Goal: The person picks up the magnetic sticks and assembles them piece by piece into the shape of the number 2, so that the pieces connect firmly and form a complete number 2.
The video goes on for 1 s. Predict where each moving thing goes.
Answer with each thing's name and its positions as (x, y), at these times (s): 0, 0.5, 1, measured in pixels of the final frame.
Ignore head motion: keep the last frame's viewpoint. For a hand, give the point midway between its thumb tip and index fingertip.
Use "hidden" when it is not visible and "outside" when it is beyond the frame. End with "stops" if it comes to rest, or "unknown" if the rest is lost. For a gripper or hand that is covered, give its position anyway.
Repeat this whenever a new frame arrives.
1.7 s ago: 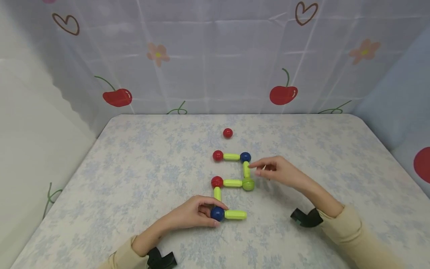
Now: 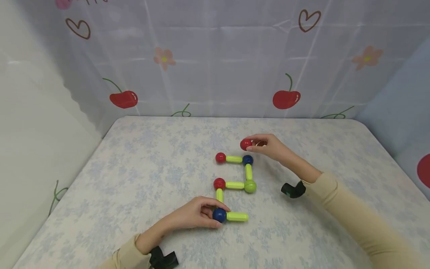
red magnetic ball: (246, 144) (254, 190) (255, 219)
right hand: (248, 145) (256, 190) (256, 218)

